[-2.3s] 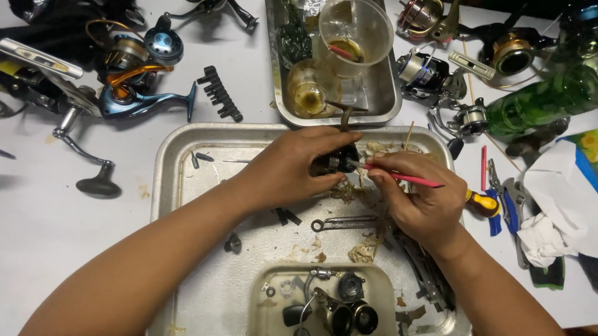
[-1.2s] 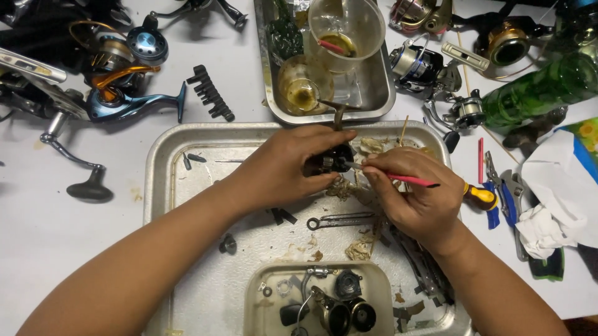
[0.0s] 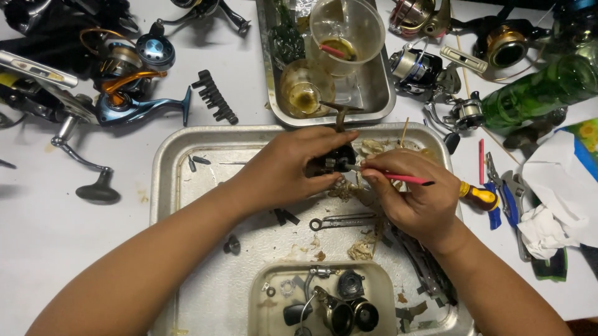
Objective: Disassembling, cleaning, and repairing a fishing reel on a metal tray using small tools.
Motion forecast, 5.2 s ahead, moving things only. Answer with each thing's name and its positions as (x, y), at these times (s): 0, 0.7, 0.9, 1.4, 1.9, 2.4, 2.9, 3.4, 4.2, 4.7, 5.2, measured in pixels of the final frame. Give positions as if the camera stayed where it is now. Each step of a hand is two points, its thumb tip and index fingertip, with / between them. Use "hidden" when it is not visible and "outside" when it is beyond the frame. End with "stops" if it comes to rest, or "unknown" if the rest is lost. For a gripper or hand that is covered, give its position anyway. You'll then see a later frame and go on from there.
thin red-handled brush: (391, 175) (409, 177) (403, 193) (408, 184) (407, 184) (559, 121) (472, 151) (462, 154) (470, 148) (502, 149) (398, 178)
left hand: (339, 182)/(356, 139) (337, 178)/(355, 133) (337, 177)/(352, 133) (337, 176)/(352, 132) (338, 176)/(353, 132) (337, 176)/(353, 124) stops
right hand: (362, 166)/(367, 162) (384, 169)/(387, 162) (376, 189)/(379, 180) (383, 178)/(386, 169) (383, 179)/(387, 168) (531, 114)/(552, 95) (461, 148)/(466, 137) (455, 149)/(458, 140) (462, 142)/(469, 135) (490, 140)/(495, 134) (380, 181)/(378, 172)

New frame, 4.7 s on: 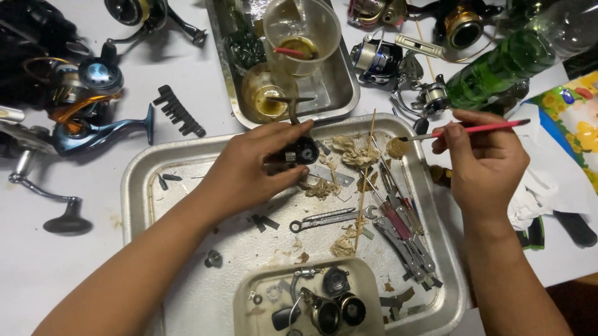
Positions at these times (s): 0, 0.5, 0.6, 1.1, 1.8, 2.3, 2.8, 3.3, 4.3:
thin red-handled brush: (464, 130) (363, 171) (360, 172) (362, 175) (352, 172) stops
left hand: (306, 175)/(311, 123) (309, 177)/(314, 124) (309, 176)/(314, 125) (306, 176)/(314, 129) (305, 177)/(314, 131) (304, 176)/(314, 131) (306, 177)/(316, 132) stops
right hand: (451, 122)/(456, 116) (347, 177)/(343, 168) (344, 178)/(340, 169) (341, 175)/(338, 172) (331, 172)/(330, 168) stops

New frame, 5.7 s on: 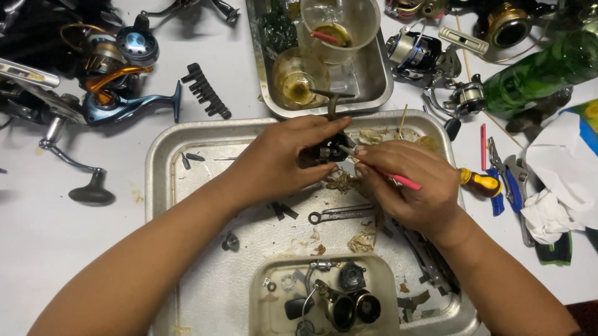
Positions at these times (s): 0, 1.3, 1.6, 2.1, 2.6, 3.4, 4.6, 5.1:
black fishing reel body with bronze foot: (329, 147) (331, 143) (332, 140) (329, 138) (330, 137) (312, 94) (255, 115) (258, 116)
thin red-handled brush: (379, 168) (531, 137) (512, 172) (440, 184) (433, 192) stops
left hand: (336, 172)/(351, 124) (337, 170)/(349, 114) (336, 174)/(346, 111) (336, 171)/(343, 107) (335, 169)/(344, 106) (328, 129)/(314, 75) (272, 138)/(259, 84) (273, 131)/(259, 86)
right hand: (358, 165)/(358, 158) (513, 126)/(521, 120) (483, 160)/(479, 160) (436, 186)/(429, 179) (472, 174)/(463, 169) (380, 163)/(379, 143) (462, 97)/(470, 98) (475, 172)/(480, 170)

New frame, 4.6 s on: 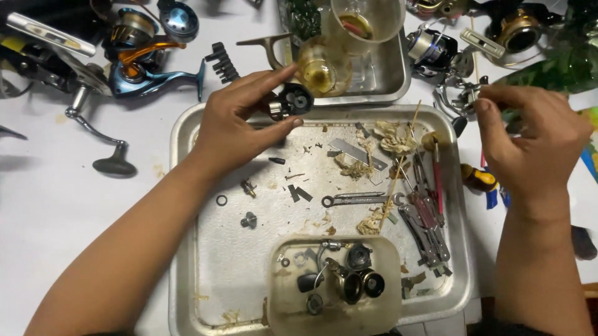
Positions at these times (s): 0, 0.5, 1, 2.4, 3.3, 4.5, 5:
black fishing reel body with bronze foot: (286, 98) (286, 99) (275, 113) (276, 91) (277, 92) hidden hidden
left hand: (299, 122)/(294, 68) (298, 115)/(291, 70) (299, 116)/(285, 109) (292, 115)/(281, 59) (292, 113)/(280, 59) unknown
right hand: (478, 95)/(484, 97) (480, 166)/(485, 165) (447, 171)/(443, 171) (447, 180)/(454, 173) (443, 173)/(445, 174) (341, 261)/(342, 249) (300, 273)/(301, 277)

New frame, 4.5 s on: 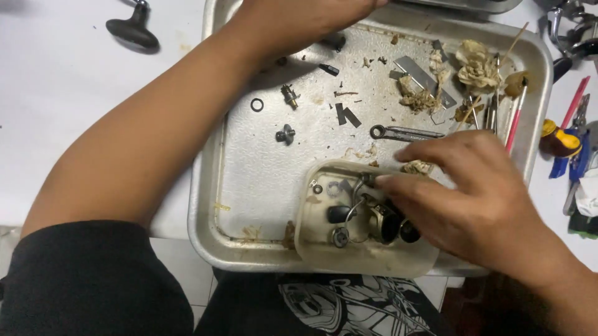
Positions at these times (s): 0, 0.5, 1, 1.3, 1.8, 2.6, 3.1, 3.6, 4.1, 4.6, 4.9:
black fishing reel body with bronze foot: hidden hidden outside outside outside (392, 4) (392, 5) (392, 13) (396, 15) stops
tiny metal reel part: hidden hidden hidden hidden (459, 66) (431, 19) (438, 30) (423, 21) (415, 16) hidden hidden
right hand: (388, 192)/(396, 178) (336, 197)/(336, 202) (340, 182)/(336, 196) (321, 189)/(330, 191) (471, 57)/(472, 61) (447, 24)/(439, 13) (450, 30)/(439, 24) (427, 32)/(427, 18) (420, 22)/(416, 11) (411, 23)/(418, 1) (411, 27)/outside

